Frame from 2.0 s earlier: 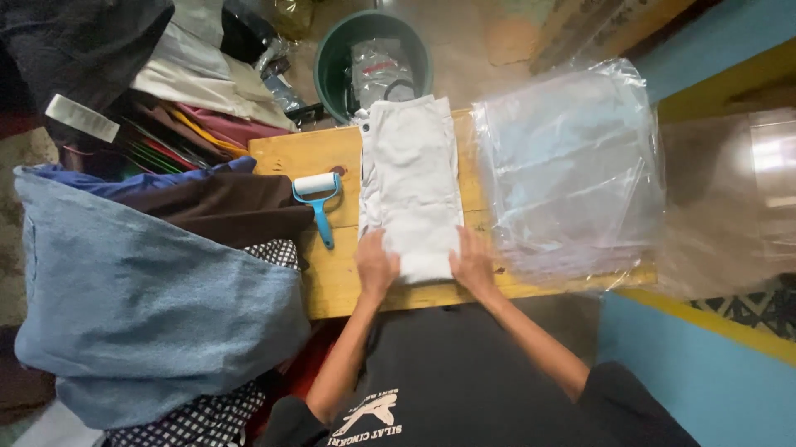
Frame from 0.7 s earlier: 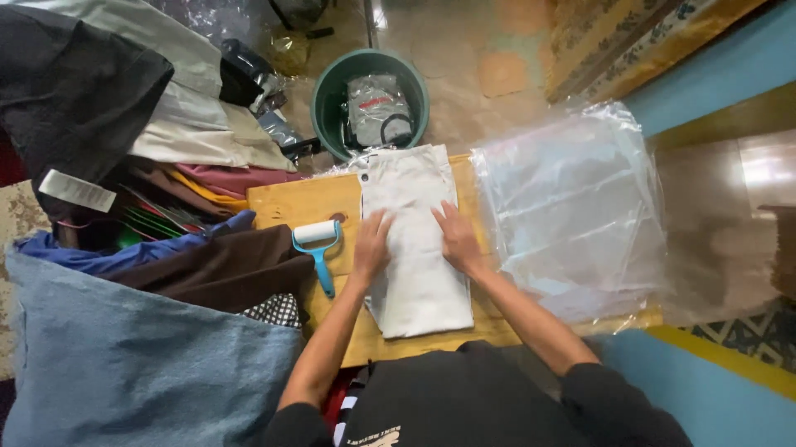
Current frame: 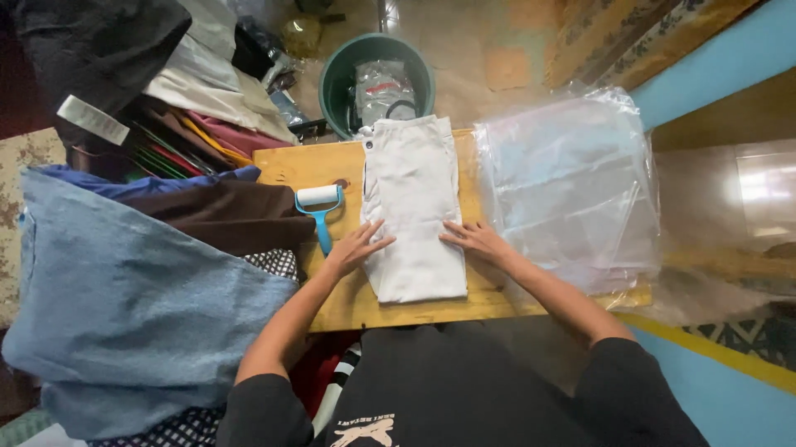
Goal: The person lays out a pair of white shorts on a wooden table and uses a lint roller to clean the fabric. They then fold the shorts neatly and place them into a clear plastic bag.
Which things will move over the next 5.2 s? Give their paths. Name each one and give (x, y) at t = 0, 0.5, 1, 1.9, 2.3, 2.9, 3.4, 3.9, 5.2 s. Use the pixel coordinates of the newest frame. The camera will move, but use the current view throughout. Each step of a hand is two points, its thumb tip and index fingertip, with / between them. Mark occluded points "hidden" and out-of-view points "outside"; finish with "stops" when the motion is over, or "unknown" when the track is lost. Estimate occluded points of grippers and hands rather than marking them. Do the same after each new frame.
white shorts: (413, 210) (418, 203) (414, 192) (402, 190) (404, 185) (408, 186) (408, 209) stops
blue lint roller: (320, 210) (320, 210) (320, 210) (320, 210) (320, 210) (320, 210) (320, 210) (320, 210) (383, 233)
left hand: (367, 243)/(392, 236) (387, 229)/(384, 232) (395, 220)/(386, 226) (363, 202)/(355, 215) (391, 219)/(372, 200) (399, 229)/(369, 206) (382, 247)/(355, 237) (406, 210)/(385, 182) (374, 234)/(366, 234)
right hand: (463, 235)/(440, 235) (459, 213)/(461, 222) (444, 189)/(450, 179) (437, 170)/(442, 166) (441, 183)/(456, 173) (448, 205)/(467, 203) (449, 218)/(462, 224) (441, 195)/(453, 180) (419, 215)/(429, 193)

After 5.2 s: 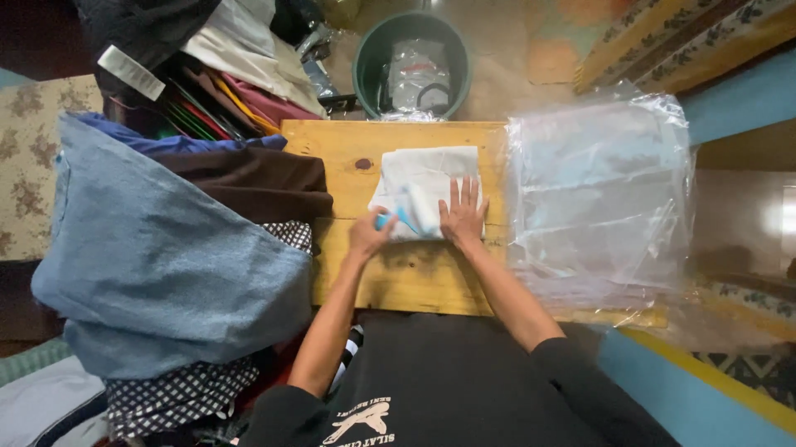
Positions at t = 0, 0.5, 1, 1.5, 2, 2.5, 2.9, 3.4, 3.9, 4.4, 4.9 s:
white shorts: (427, 192) (431, 194) (430, 197) (429, 198) (423, 194) (424, 192) (427, 193) (427, 195) (429, 194) (418, 205) (405, 215)
blue lint roller: (400, 216) (362, 203) (324, 174) (327, 173) (327, 173) (322, 167) (329, 160) (350, 180) (312, 174) stops
left hand: (392, 216)/(384, 214) (352, 211)/(351, 214) (329, 193)/(312, 187) (395, 225)/(377, 220) (389, 222)/(379, 228) (353, 200)/(340, 192) (333, 181)/(324, 172) (345, 184)/(341, 183) (388, 205)/(358, 190) (391, 220)/(373, 215) (380, 239)/(366, 236)
right hand: (439, 202)/(453, 180) (441, 204)/(454, 180) (467, 225)/(484, 226) (459, 230)/(482, 225) (449, 209)/(480, 194) (433, 196)/(446, 170) (424, 173)/(434, 146) (442, 170)/(450, 145) (453, 213)/(484, 204) (442, 224)/(469, 210) (515, 233)/(524, 217)

